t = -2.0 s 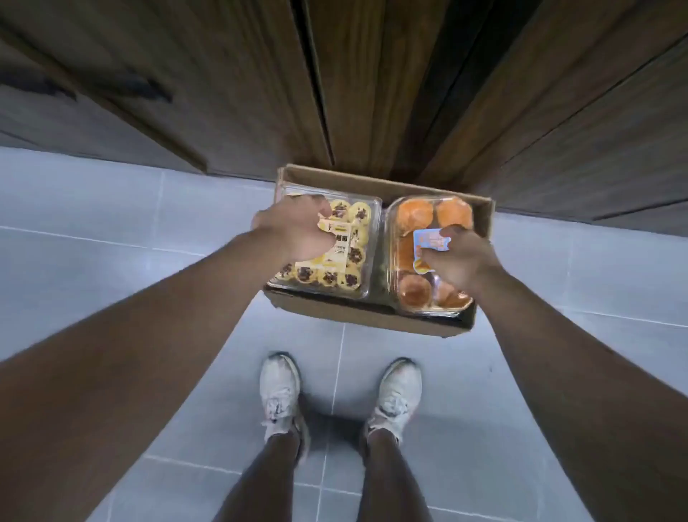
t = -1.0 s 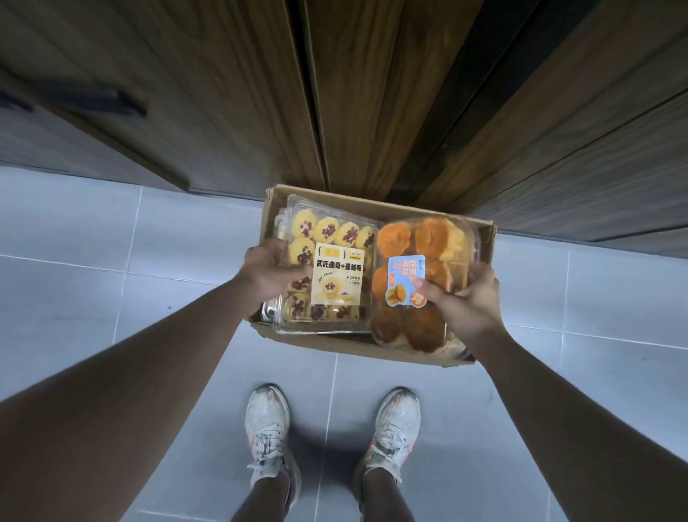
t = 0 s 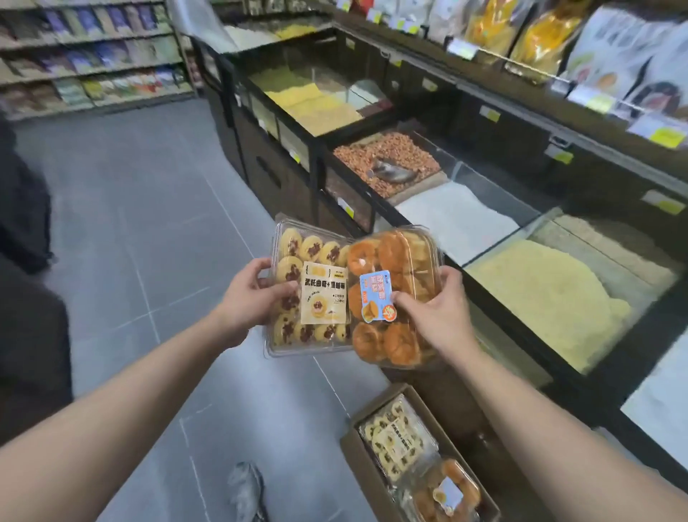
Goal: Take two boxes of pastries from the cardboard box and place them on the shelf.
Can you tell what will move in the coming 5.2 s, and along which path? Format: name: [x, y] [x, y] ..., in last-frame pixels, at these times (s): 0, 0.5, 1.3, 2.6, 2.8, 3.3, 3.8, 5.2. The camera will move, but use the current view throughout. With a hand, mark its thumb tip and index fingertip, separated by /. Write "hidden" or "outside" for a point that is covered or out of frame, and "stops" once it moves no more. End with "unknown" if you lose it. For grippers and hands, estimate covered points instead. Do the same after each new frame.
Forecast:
clear box of cranberry cookies: [312, 288] outside hidden hidden hidden hidden hidden hidden
clear box of orange cakes with blue label: [393, 297] outside hidden hidden hidden hidden hidden hidden
left hand: [296, 285]/[287, 269] outside unknown
right hand: [393, 295]/[429, 271] outside unknown

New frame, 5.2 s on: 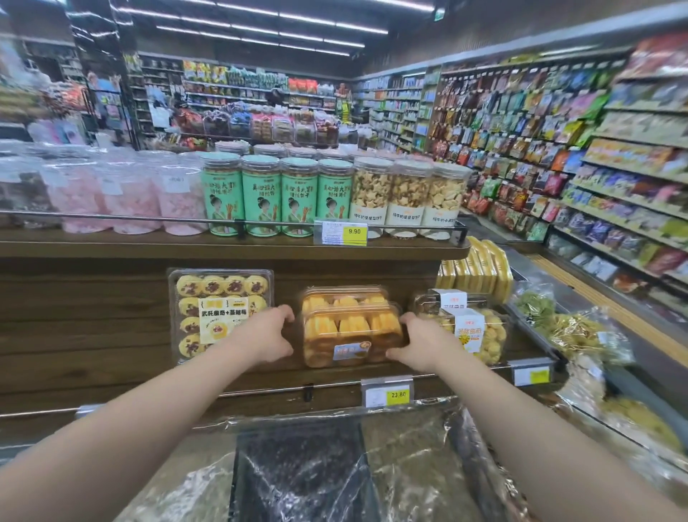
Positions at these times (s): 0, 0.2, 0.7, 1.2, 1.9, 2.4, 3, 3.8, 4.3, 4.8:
left hand: [290, 353]/[291, 321] [282, 366]/[288, 336] [347, 492]/[372, 436] unknown
right hand: [383, 352]/[400, 323] [394, 366]/[411, 334] outside unknown

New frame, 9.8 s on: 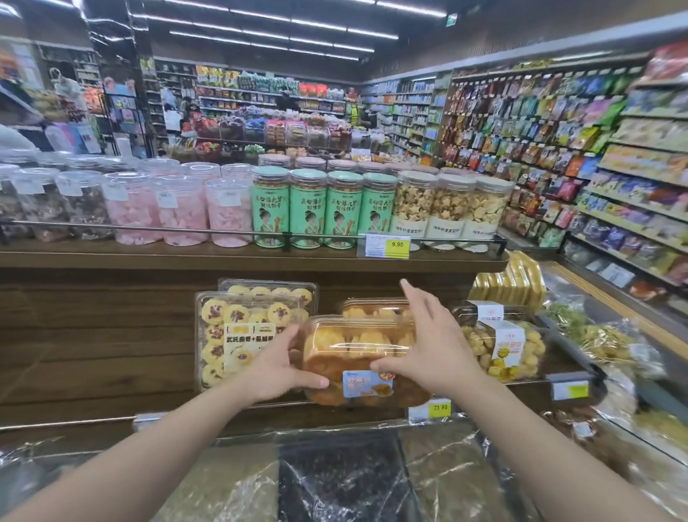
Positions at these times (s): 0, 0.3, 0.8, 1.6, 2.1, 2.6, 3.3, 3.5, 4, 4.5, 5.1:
clear box of orange cakes with blue label: [363, 361] [385, 361] [379, 363] [385, 369] stops
left hand: [329, 384]/[320, 333] [362, 388]/[345, 347] [353, 381]/[336, 337] [347, 384]/[339, 330] [351, 442]/[358, 390] outside unknown
right hand: [367, 363]/[400, 283] [404, 371]/[444, 336] [390, 362]/[424, 337] [411, 377]/[434, 340] [459, 451]/[490, 406] outside unknown

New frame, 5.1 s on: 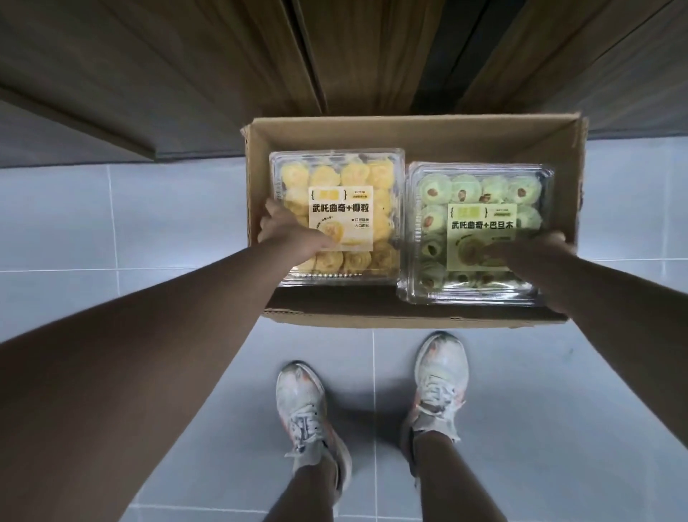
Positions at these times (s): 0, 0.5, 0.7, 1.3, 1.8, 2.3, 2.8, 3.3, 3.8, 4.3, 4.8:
left hand: [335, 235]/[273, 203] [325, 234]/[282, 209] [312, 221]/[277, 196] [314, 210]/[294, 169] unknown
right hand: [463, 252]/[535, 248] [478, 241]/[550, 239] [505, 245]/[561, 237] [478, 214]/[523, 204] unknown

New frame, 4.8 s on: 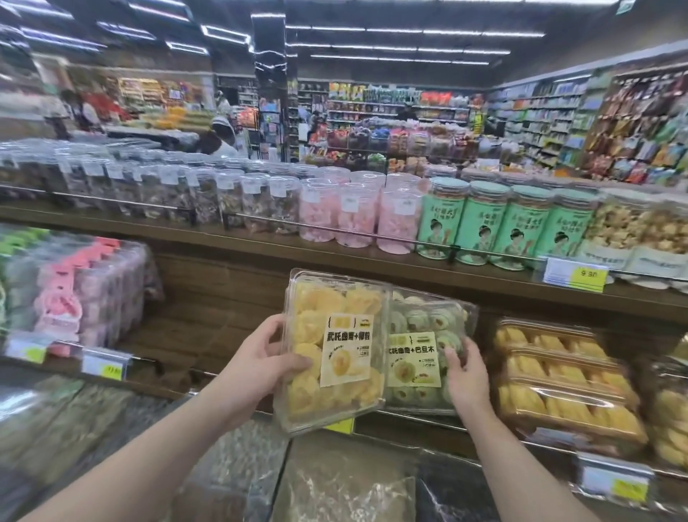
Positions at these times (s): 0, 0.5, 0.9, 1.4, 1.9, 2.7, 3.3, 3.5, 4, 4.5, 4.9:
clear box of yellow cookies: [334, 351] [332, 352] [349, 359] [407, 357] [415, 368] [414, 375] [414, 375] [414, 375] hidden hidden hidden
clear box of green cookies: [423, 355] [426, 364] [417, 317] [417, 317] [417, 317] [417, 317] [417, 317] hidden hidden hidden hidden
left hand: [309, 364]/[307, 328] [301, 366]/[304, 327] [316, 371]/[320, 333] [361, 366]/[367, 333] [373, 377]/[369, 349] [368, 410]/[373, 390] outside unknown
right hand: [449, 350]/[457, 337] [451, 371]/[467, 366] [405, 348]/[411, 340] [436, 386]/[445, 363] [447, 401]/[454, 388] [492, 430]/[506, 404] outside unknown

